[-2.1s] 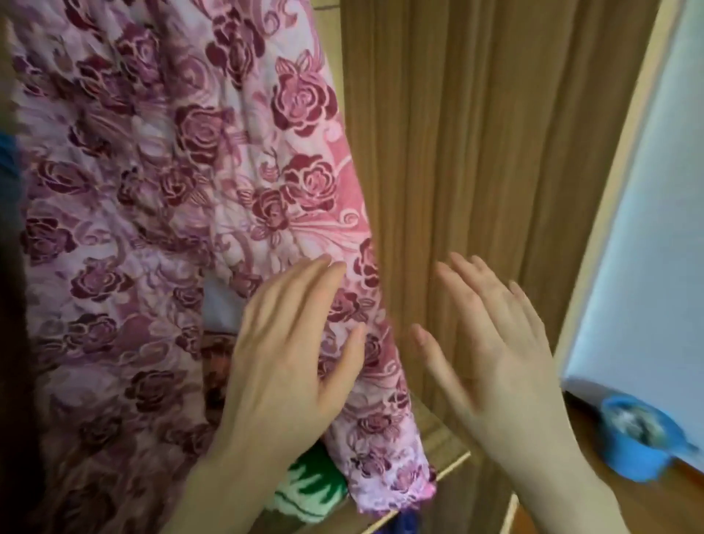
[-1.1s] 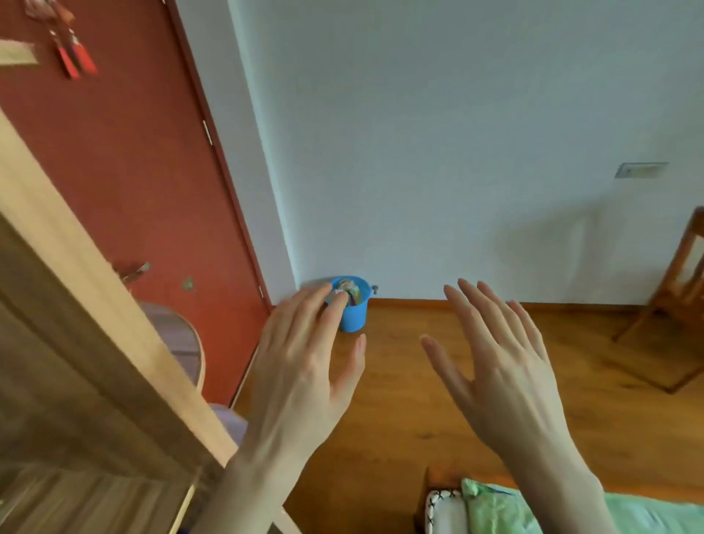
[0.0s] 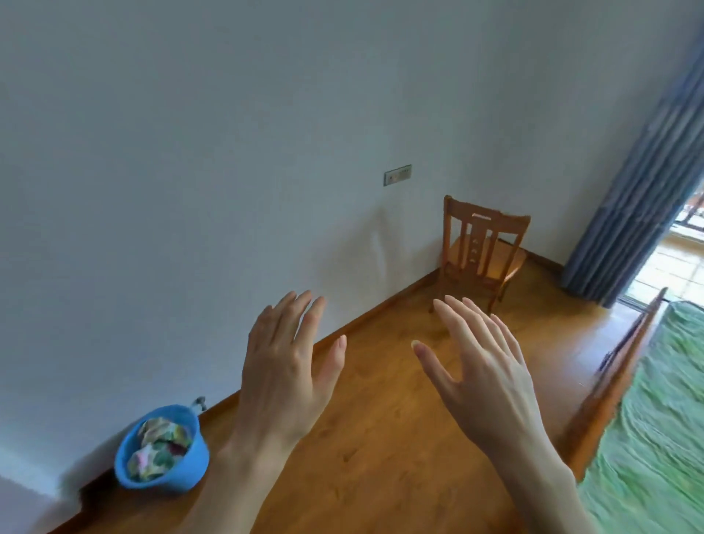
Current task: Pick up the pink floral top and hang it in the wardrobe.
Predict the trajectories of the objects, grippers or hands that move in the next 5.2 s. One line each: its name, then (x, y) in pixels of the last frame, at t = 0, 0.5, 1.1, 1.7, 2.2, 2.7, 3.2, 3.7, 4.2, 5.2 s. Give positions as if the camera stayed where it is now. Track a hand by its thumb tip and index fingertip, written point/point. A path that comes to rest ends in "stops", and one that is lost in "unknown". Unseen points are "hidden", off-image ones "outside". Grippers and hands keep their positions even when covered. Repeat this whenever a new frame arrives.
left hand: (341, 335)/(321, 301) (409, 273)/(407, 251) (566, 229)/(565, 214) (634, 199)/(636, 187) (657, 165)/(662, 155) (689, 161)/(695, 153) outside outside outside outside
right hand: (417, 342)/(439, 304) (471, 292)/(505, 271) (608, 244)/(643, 239) (664, 215)/(697, 216) (682, 168)/outside outside outside outside outside outside

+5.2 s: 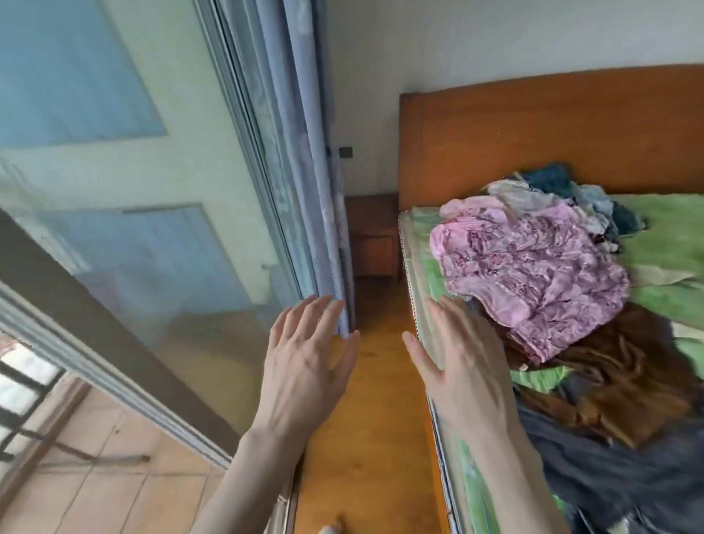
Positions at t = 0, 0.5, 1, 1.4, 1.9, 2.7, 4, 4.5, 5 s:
pink floral top: (533, 275) (533, 275) (533, 275) (533, 275) (533, 275) (533, 275) (533, 275) (540, 222) (549, 203)
left hand: (352, 333)/(337, 303) (385, 223)/(381, 208) (431, 177)/(432, 169) (477, 164)/(481, 158) (523, 151)/(529, 148) (575, 192)/(582, 192) (561, 231)/(578, 230) (574, 167)/(565, 177) (561, 156)/(578, 159)
right hand: (410, 333)/(430, 303) (423, 222)/(440, 209) (456, 183)/(478, 179) (507, 166)/(527, 171) (555, 152)/(578, 157) (590, 198)/(608, 203) (590, 241)/(599, 233) (590, 175)/(595, 172) (608, 148)/(617, 133)

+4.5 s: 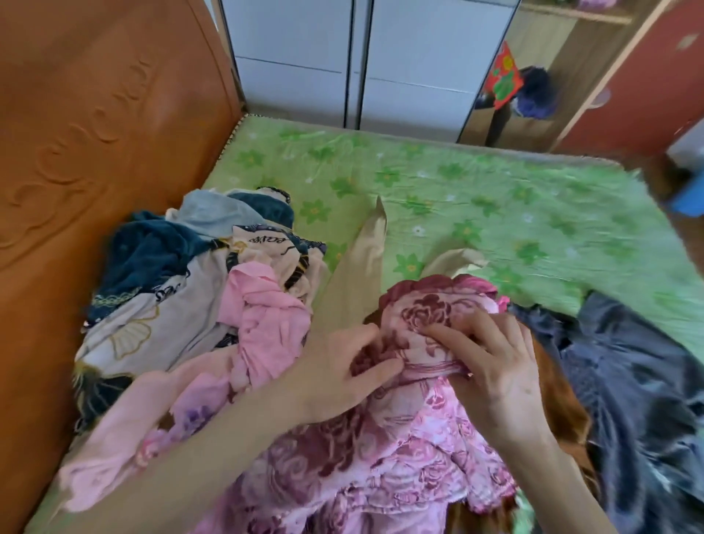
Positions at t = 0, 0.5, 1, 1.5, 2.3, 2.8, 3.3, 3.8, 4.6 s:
pink floral top: (396, 429) (539, 520) outside outside outside outside hidden hidden hidden
left hand: (397, 355)/(371, 362) outside/(550, 444) unknown
right hand: (455, 352)/(433, 326) outside outside unknown

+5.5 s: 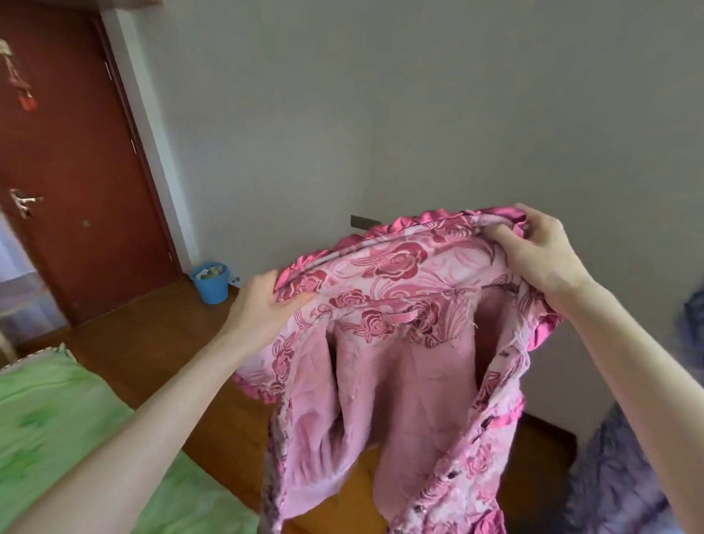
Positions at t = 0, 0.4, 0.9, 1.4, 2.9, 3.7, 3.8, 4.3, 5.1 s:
pink floral top: (396, 369) (406, 296) (372, 257) (280, 226) (123, 190) (11, 185) (3, 187) outside outside
left hand: (318, 291)/(303, 297) (346, 227)/(342, 228) (301, 194)/(293, 206) (215, 183)/(199, 197) (55, 158)/(45, 171) outside outside outside outside
right hand: (487, 223)/(479, 219) (470, 203)/(466, 216) (397, 183)/(408, 196) (294, 174)/(307, 179) (120, 147)/(125, 150) (9, 139)/(18, 143) (0, 140)/(10, 145) outside outside

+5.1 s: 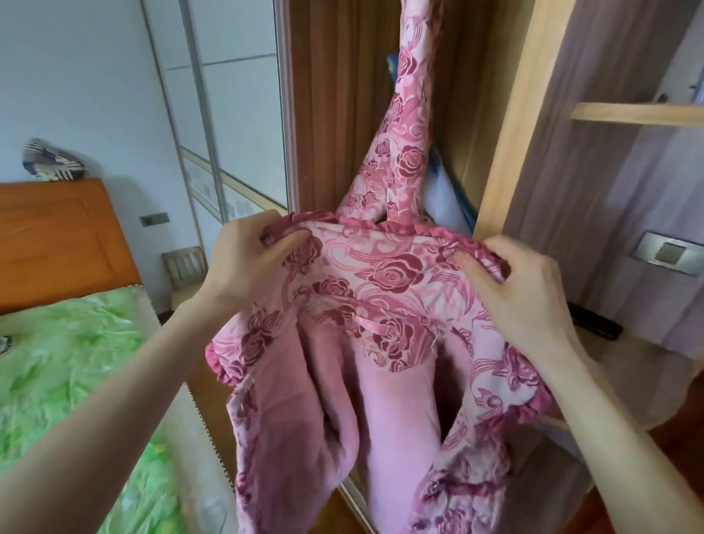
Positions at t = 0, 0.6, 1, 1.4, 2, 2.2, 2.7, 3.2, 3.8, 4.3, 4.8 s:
pink floral top: (368, 369) (314, 228) (316, 197) (338, 175) (353, 159) (356, 160) (331, 154) (333, 166) (327, 166) (336, 145) (358, 105)
left hand: (305, 231)/(273, 250) (277, 159)/(252, 169) (282, 137)/(261, 148) (305, 103)/(292, 116) (338, 80)/(331, 90) (344, 71)/(344, 78) (345, 67)/(341, 70) (338, 108)/(346, 104) (339, 116)/(337, 124) (353, 76)/(341, 89) (371, 4)/(351, 14)
right hand: (461, 255)/(482, 275) (366, 165)/(382, 178) (364, 143)/(375, 148) (384, 107)/(399, 112) (420, 87)/(438, 88) (430, 101)/(443, 95) (352, 139)/(369, 119) (355, 130)/(363, 128) (351, 124)/(361, 125) (362, 69)/(370, 90) outside/(396, 15)

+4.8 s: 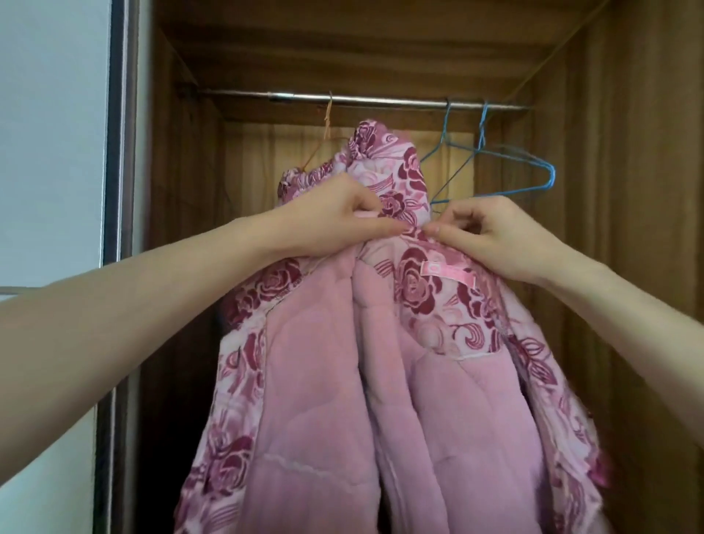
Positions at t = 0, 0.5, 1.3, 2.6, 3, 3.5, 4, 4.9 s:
pink floral top: (385, 380) (378, 346) (383, 330) (366, 427) (345, 459) (333, 473) (355, 501) outside
blue wire hanger: (468, 173) (468, 173) (437, 165) (455, 308) (465, 435) (468, 430) (435, 472) (443, 449)
left hand: (404, 228)/(349, 232) (422, 211)/(369, 209) (411, 224)/(363, 222) (398, 286)/(345, 295) (356, 290)/(321, 295) (347, 298)/(307, 308) (390, 312)/(354, 339) (368, 308)/(318, 345)
right hand: (426, 227)/(441, 248) (513, 181)/(501, 156) (450, 148)/(457, 152) (565, 196)/(556, 235) (488, 349)/(508, 378) (464, 322)/(486, 355) (396, 347)/(394, 385) outside

